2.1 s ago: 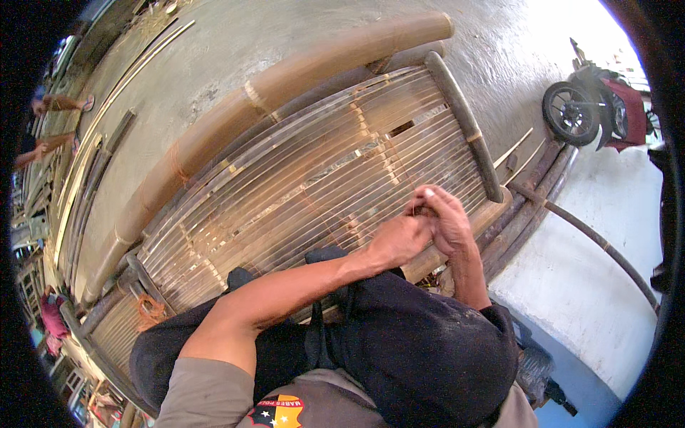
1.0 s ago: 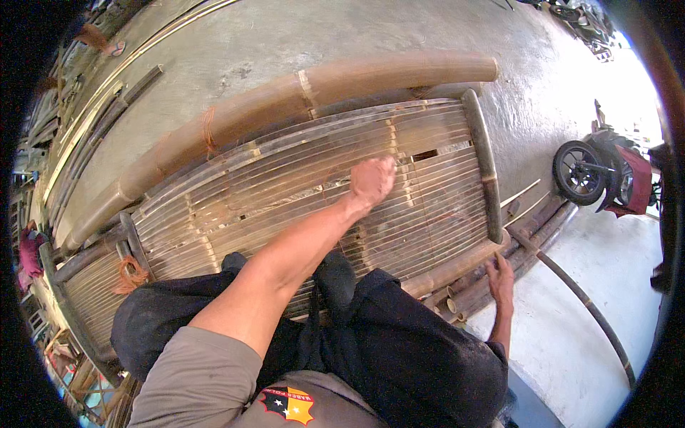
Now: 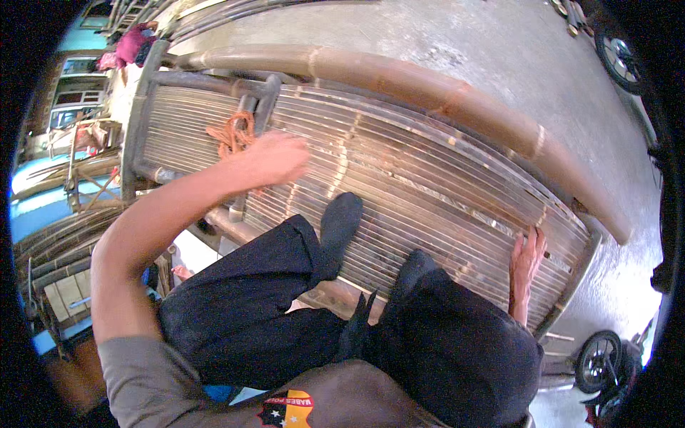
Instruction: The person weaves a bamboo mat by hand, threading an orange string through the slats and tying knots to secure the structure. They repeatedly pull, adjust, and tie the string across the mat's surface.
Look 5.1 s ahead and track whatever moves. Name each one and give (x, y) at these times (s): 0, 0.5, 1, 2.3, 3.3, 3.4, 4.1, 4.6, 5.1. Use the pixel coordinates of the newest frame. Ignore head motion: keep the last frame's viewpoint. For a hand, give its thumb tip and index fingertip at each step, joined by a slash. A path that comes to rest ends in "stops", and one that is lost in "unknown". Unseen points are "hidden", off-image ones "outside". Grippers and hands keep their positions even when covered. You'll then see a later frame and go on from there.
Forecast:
thin orange string: hidden hidden (457, 245) (472, 225) stops
long thin bamboo slat: (423, 184) (423, 184) (423, 184) (423, 184) (457, 215) (453, 216) (443, 205) (455, 211) (447, 209)
left hand: (305, 174)/(295, 165) (342, 223)/(346, 210) (387, 206)/(387, 202) (380, 185)/(383, 182) (406, 188)/(409, 176) (405, 188)/(408, 177) (414, 198)/(417, 180) (508, 256)/(515, 242) (519, 244)/(515, 234)
right hand: (525, 239)/(532, 226) (515, 237)/(517, 234) (471, 199)/(478, 204) outside (545, 255)/(550, 252) (541, 255)/(548, 252) (536, 249)/(540, 246) stops

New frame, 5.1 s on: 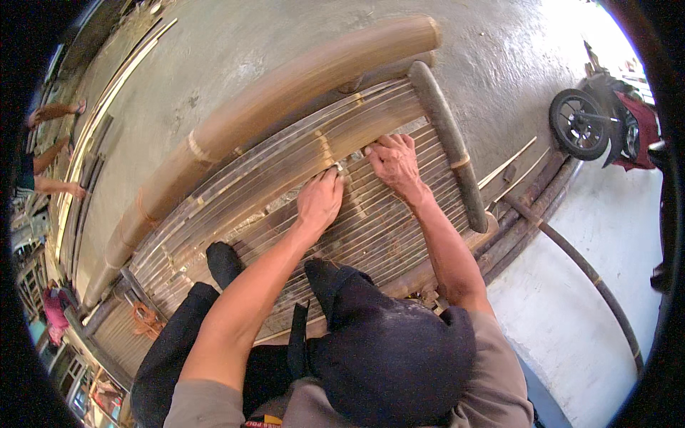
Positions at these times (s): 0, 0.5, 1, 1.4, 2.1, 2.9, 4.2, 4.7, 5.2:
thin orange string: (272, 232) (272, 232) (384, 203) (343, 165) (364, 191) (370, 200) (359, 174) (370, 198) (370, 199)
left hand: (343, 179)/(337, 172) (354, 172)/(345, 167) (359, 165)/(347, 170) (341, 159)/(343, 169) (345, 167)/(340, 172) (355, 145)/(357, 175) (360, 171)/(345, 161) (352, 163)/(351, 168) (354, 178)/(356, 170)
right hand: (370, 152)/(371, 151) (368, 181)/(378, 176) (443, 162)/(447, 162) (432, 95)/(436, 90) (358, 159)/(357, 166) (345, 160)/(353, 172) (402, 149)/(408, 145) (372, 159)/(374, 157) (365, 175)/(366, 174)

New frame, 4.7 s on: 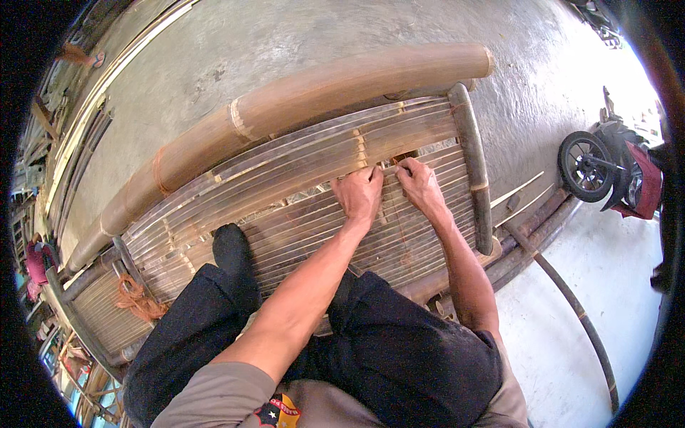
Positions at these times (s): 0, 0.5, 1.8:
thin orange string: (395, 205) (394, 206) (468, 191)
left hand: (380, 168)/(376, 173) (379, 183)/(381, 176) (382, 176)/(374, 172)
right hand: (400, 168)/(400, 166) (390, 182)/(389, 181) (578, 217)/(624, 215)

